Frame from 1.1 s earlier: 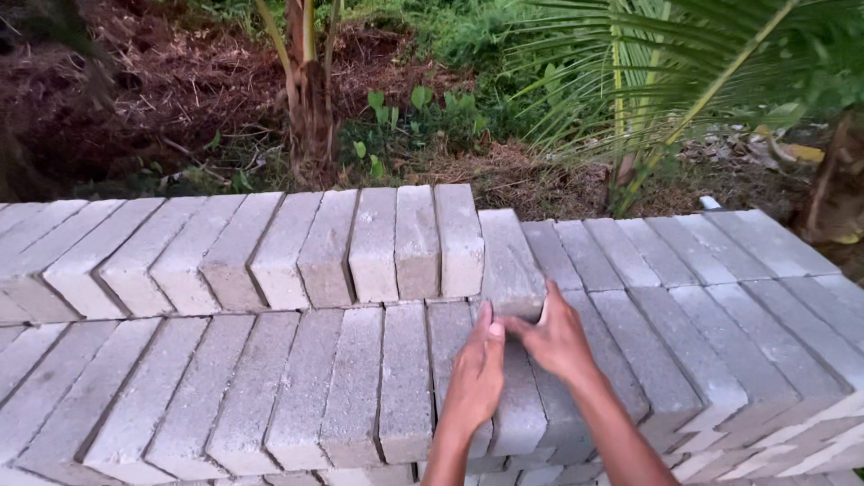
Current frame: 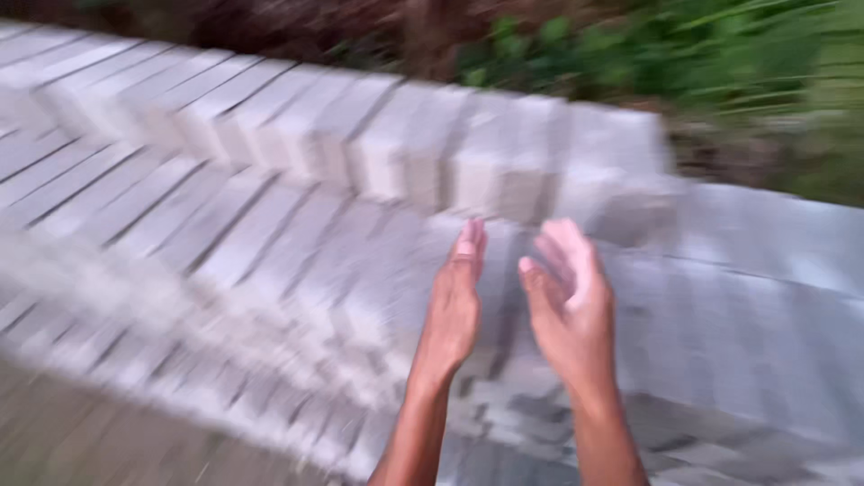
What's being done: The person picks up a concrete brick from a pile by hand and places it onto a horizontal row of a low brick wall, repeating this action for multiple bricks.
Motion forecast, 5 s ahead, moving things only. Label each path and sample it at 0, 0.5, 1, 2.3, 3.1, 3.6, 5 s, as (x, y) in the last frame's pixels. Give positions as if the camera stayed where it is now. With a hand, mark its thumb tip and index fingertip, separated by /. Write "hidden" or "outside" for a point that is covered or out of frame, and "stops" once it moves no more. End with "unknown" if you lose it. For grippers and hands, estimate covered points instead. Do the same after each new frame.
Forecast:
gray concrete brick: hidden hidden hidden outside outside outside (693, 214)
left hand: (465, 246)/(478, 222) (88, 390)/(70, 371) outside outside outside outside (655, 256)/(616, 237)
right hand: (527, 265)/(563, 226) (70, 370)/(49, 372) outside outside outside outside (660, 238)/(756, 241)

